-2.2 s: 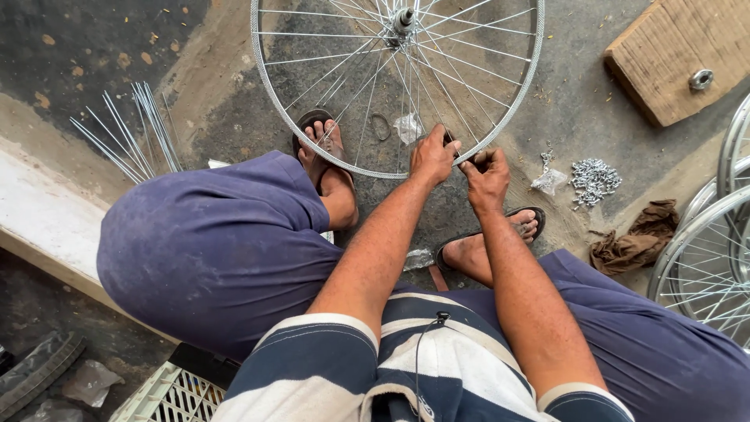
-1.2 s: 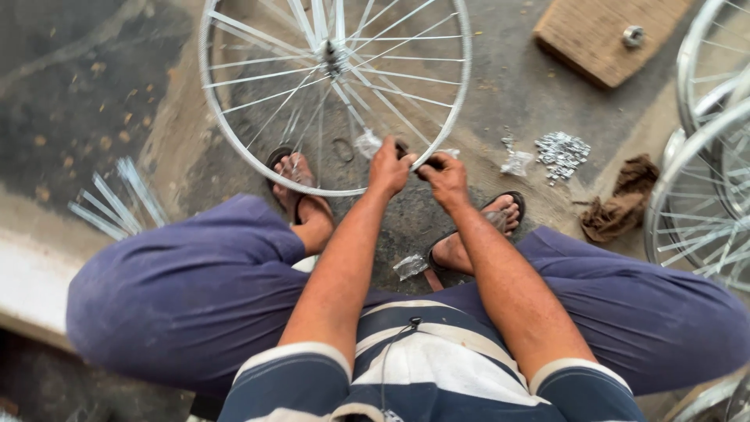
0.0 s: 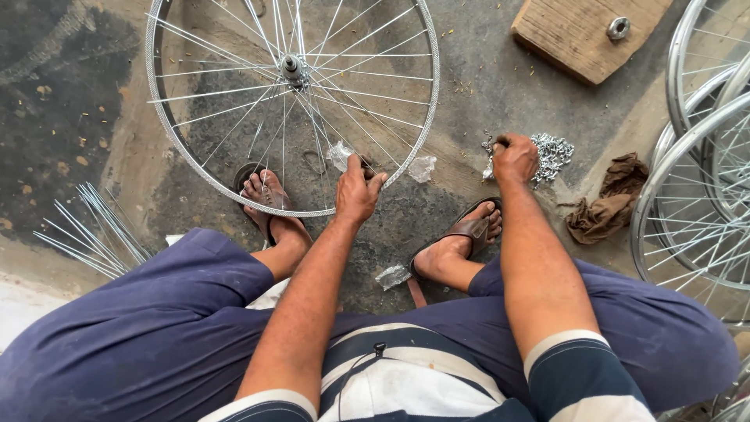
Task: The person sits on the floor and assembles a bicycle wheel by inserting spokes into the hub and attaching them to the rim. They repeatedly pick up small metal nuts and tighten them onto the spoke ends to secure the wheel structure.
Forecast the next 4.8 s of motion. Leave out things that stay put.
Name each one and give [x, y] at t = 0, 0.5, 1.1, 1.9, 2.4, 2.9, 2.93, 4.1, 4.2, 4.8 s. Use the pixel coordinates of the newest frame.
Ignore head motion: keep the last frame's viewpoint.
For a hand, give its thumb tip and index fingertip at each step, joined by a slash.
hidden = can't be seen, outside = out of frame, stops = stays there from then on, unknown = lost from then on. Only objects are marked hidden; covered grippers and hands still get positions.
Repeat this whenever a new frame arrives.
silver spoked bicycle wheel: [294, 74] [293, 74] [291, 74] [288, 78] [282, 79] [292, 78] [293, 79] [309, 72] [312, 70] [299, 61]
left hand: [384, 175]/[365, 165] [384, 174]/[367, 161] [386, 175]/[365, 159] [378, 166]/[359, 153] [374, 165]/[357, 147] [384, 159]/[362, 145] [385, 159]/[362, 145] [368, 164]/[336, 148] [368, 162]/[340, 151] [399, 145]/[385, 136]
right hand: [499, 145]/[498, 141] [515, 137]/[517, 131] [550, 140]/[551, 136] [526, 122]/[527, 124] [469, 114]/[470, 112] [413, 159]/[413, 154] [413, 160]/[412, 155] [455, 124]/[459, 117] [457, 121]/[461, 113] [435, 146]/[440, 137]

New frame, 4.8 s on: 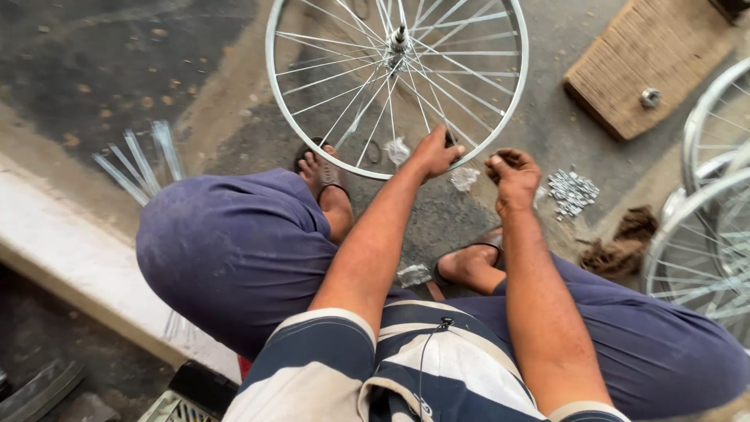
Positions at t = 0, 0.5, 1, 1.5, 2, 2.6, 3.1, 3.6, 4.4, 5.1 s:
silver spoked bicycle wheel: [397, 49] [397, 51] [394, 52] [398, 49] [400, 51] [408, 50] [411, 48] [412, 49] [408, 55] [409, 54]
left hand: [459, 150]/[445, 139] [467, 145]/[454, 135] [462, 144]/[453, 136] [466, 146]/[459, 134] [468, 152]/[454, 139] [474, 157]/[460, 142] [476, 155]/[461, 142] [475, 157]/[464, 142] [475, 158]/[458, 147] [472, 161]/[458, 149]
right hand: [494, 158]/[500, 152] [470, 163]/[486, 159] [467, 162]/[484, 159] [471, 160]/[477, 154] [481, 165]/[485, 158] [535, 172]/[538, 167] [528, 172]/[533, 170] [529, 174]/[534, 172] [543, 175]/[544, 172] [530, 176]/[533, 169]

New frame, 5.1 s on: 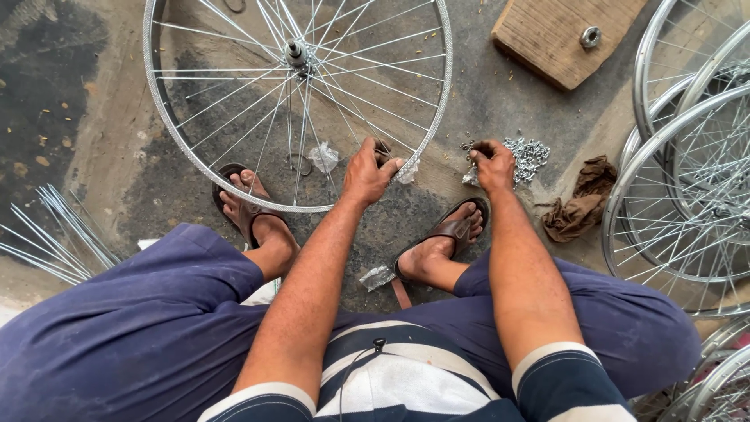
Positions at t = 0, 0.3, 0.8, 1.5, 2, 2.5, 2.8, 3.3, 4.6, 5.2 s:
silver spoked bicycle wheel: [299, 59] [301, 56] [299, 59] [302, 56] [300, 73] [318, 75] [320, 80] [327, 88] [295, 72] [299, 69]
left hand: [401, 163]/[385, 151] [404, 161]/[388, 149] [401, 165]/[383, 153] [380, 139]/[371, 135] [328, 111]/[298, 102] [335, 128]/[322, 119] [341, 126]/[347, 127] [382, 177]/[363, 169] [385, 165]/[375, 169] [387, 165]/[378, 167]
right hand: [473, 155]/[475, 146] [477, 155]/[477, 146] [520, 143]/[522, 135] [508, 109]/[510, 111] [443, 149]/[442, 140] [406, 182]/[407, 175] [424, 171]/[426, 164] [432, 171]/[434, 163] [393, 187]/[409, 183] [396, 186]/[399, 182]

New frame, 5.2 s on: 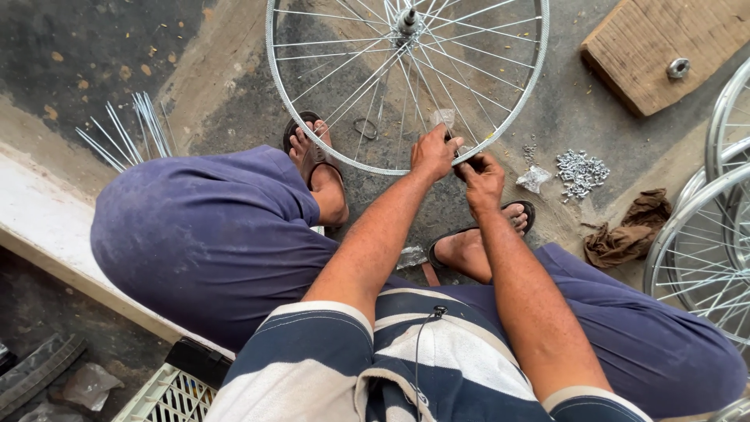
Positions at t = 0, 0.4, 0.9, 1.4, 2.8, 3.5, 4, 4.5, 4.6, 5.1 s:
silver spoked bicycle wheel: [408, 29] [411, 63] [413, 117] [401, 48] [402, 37] [399, 34] [406, 34] [411, 40] stops
left hand: [462, 139]/[451, 140] [466, 134]/[468, 131] [464, 152]/[463, 142] [453, 154]/[451, 146] [468, 151]/[461, 150] [475, 146]/[465, 147] [481, 141]/[475, 139] [495, 138]/[497, 130] [504, 143]/[506, 137] [512, 161]/[518, 148]
right hand: [462, 163]/[466, 160] [466, 164]/[468, 160] [466, 163]/[471, 161] [456, 168]/[462, 160] [460, 164]/[468, 156] [462, 161]/[471, 153] [530, 182]/[536, 177] [527, 177]/[531, 172] [530, 173]/[533, 168] [521, 158]/[529, 151]

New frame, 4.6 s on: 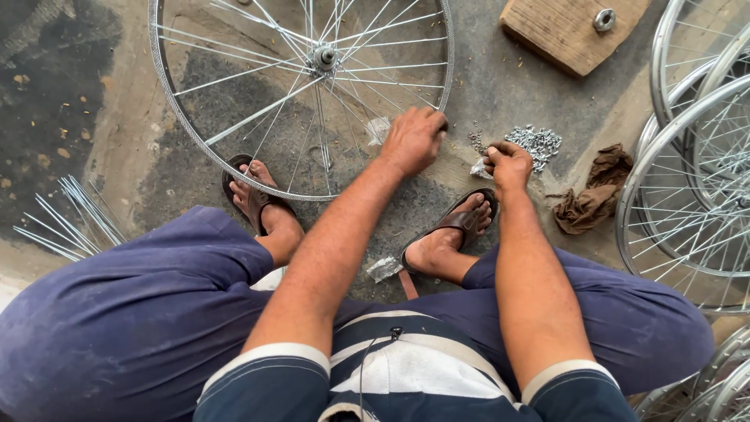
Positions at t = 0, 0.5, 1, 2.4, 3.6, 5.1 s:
silver spoked bicycle wheel: [316, 59] [315, 56] [316, 57] [329, 86] [321, 60] [318, 44]
left hand: [442, 134]/[442, 127] [455, 150]/[458, 135] [446, 143]/[449, 133] [459, 154]/[461, 147] [418, 139]/[409, 136] [406, 148]/[391, 133]
right hand: [489, 150]/[490, 144] [464, 143]/[472, 134] [512, 150]/[530, 133] [467, 162]/[470, 152] [466, 154]/[468, 148] [425, 176]/[425, 167]

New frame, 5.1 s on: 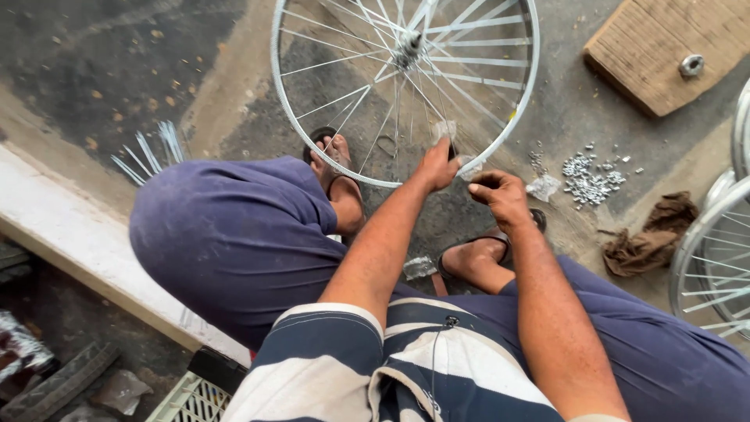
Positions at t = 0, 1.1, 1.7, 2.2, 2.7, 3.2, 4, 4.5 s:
silver spoked bicycle wheel: [407, 52] [397, 57] [394, 56] [399, 59] [398, 60] [397, 57] stops
right hand: [473, 187]/[475, 180] [465, 172]/[479, 170] [472, 167]/[483, 168] [464, 178]/[471, 167] [469, 178]/[471, 168] [471, 179]/[471, 172] [540, 163]/[540, 161] [535, 165]/[538, 163]

